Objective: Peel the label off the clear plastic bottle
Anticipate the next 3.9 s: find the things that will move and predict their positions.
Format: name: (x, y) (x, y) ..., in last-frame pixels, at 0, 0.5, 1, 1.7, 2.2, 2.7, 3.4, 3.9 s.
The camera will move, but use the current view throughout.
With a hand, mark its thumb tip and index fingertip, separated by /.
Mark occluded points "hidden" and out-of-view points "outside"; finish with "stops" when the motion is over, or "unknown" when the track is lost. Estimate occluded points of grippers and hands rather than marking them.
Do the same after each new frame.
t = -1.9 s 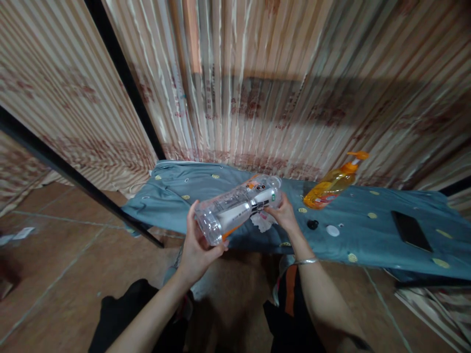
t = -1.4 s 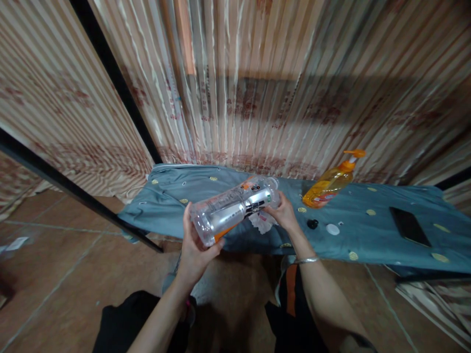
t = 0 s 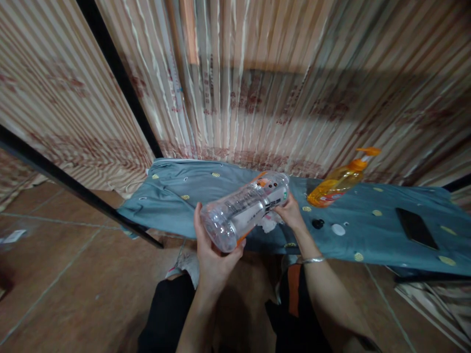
clear plastic bottle with orange and white label: (245, 208) (246, 211) (247, 214) (247, 214) (249, 217) (252, 219) stops
left hand: (247, 237)/(199, 204) (246, 238)/(200, 208) (249, 242)/(200, 209) (248, 245)/(199, 212) (251, 250)/(198, 214) (256, 250)/(204, 219) (256, 251)/(205, 222) (261, 254)/(207, 223)

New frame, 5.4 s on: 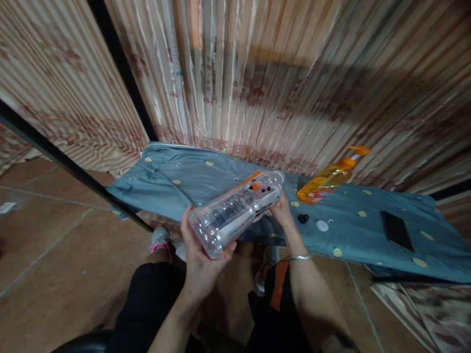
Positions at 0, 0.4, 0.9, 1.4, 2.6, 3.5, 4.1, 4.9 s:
left hand: (237, 242)/(191, 208) (237, 243)/(192, 209) (236, 243)/(192, 208) (236, 245)/(191, 210) (236, 250)/(187, 212) (239, 251)/(188, 210) (238, 249)/(188, 209) (235, 246)/(188, 207)

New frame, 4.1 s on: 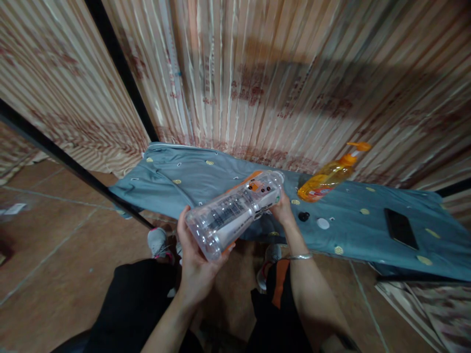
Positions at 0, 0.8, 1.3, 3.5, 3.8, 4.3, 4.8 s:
clear plastic bottle with orange and white label: (235, 213) (233, 211) (230, 206) (231, 202) (234, 204) (239, 207) (240, 210)
left hand: (237, 246)/(188, 207) (234, 243)/(187, 206) (223, 234)/(185, 196) (228, 226)/(194, 194) (231, 228)/(195, 193) (228, 232)/(196, 194) (229, 237)/(195, 199)

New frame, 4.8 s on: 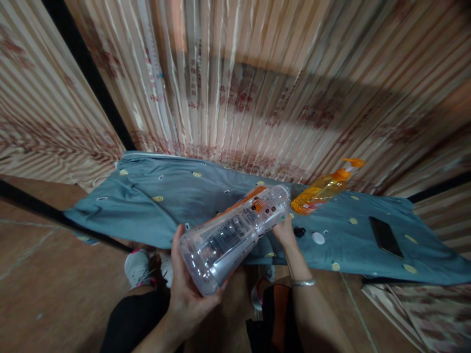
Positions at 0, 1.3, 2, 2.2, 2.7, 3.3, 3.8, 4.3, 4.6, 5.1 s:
left hand: (225, 276)/(180, 228) (229, 276)/(179, 229) (222, 279)/(177, 231) (223, 279)/(177, 231) (223, 278)/(174, 230) (219, 276)/(188, 239) stops

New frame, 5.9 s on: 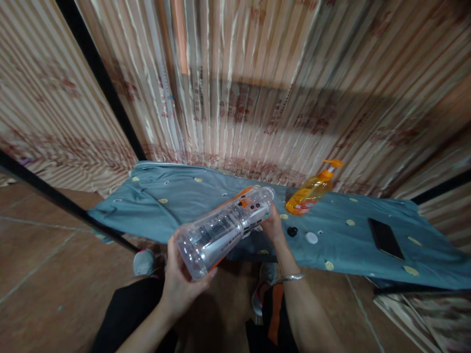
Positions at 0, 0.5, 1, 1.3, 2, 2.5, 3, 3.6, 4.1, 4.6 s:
clear plastic bottle with orange and white label: (223, 229) (228, 233) (233, 232) (224, 229) (222, 225) (222, 222) (219, 222) stops
left hand: (214, 262)/(187, 230) (223, 272)/(187, 237) (225, 276)/(192, 245) (215, 270)/(189, 241) (207, 255)/(183, 223) (207, 252)/(185, 219) (207, 250)/(187, 221) (206, 249)/(183, 221) (207, 253)/(185, 220) (208, 255)/(183, 220)

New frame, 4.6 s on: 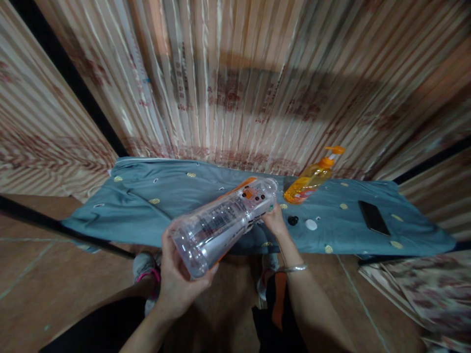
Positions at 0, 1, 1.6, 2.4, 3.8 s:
left hand: (216, 258)/(182, 223) (219, 258)/(174, 214) (220, 262)/(174, 218) (221, 262)/(175, 218) (224, 258)/(177, 215)

